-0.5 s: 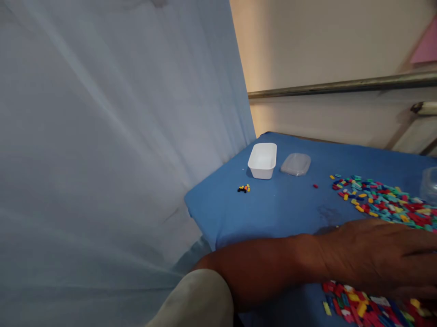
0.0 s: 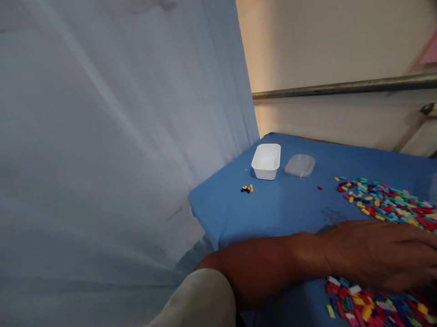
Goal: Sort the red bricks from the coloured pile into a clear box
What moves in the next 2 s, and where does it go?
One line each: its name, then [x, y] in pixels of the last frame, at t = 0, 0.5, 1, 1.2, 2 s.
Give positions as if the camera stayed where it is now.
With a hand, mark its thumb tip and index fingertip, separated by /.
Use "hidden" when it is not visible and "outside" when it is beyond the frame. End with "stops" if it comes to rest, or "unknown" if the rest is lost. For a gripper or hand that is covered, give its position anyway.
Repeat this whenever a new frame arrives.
left hand: outside [399, 220]/[393, 215] [389, 215]/[399, 215] [402, 235]/[416, 242] outside

